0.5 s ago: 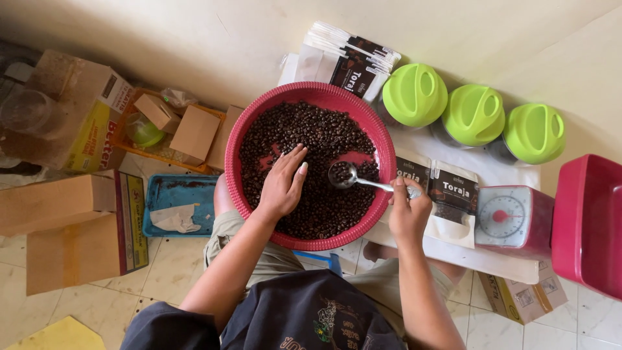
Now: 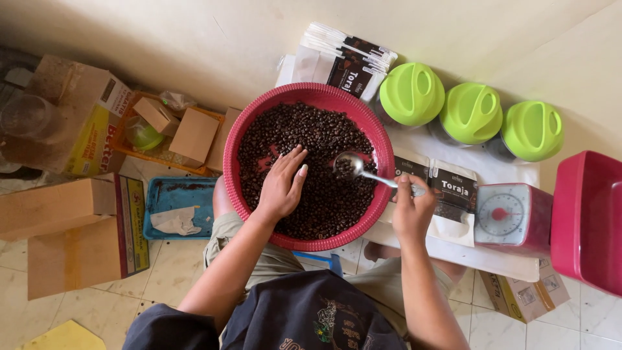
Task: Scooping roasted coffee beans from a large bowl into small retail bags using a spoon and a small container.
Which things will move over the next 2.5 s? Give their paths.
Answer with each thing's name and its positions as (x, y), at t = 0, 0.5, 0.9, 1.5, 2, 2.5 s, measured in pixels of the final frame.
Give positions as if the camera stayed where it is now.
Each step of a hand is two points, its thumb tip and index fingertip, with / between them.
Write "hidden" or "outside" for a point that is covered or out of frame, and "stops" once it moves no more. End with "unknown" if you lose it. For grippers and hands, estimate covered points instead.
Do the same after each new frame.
left hand: (306, 167)/(307, 150) (331, 180)/(331, 157) (342, 188)/(347, 164) (333, 178)/(334, 173) (338, 191)/(340, 175) (342, 197)/(349, 167)

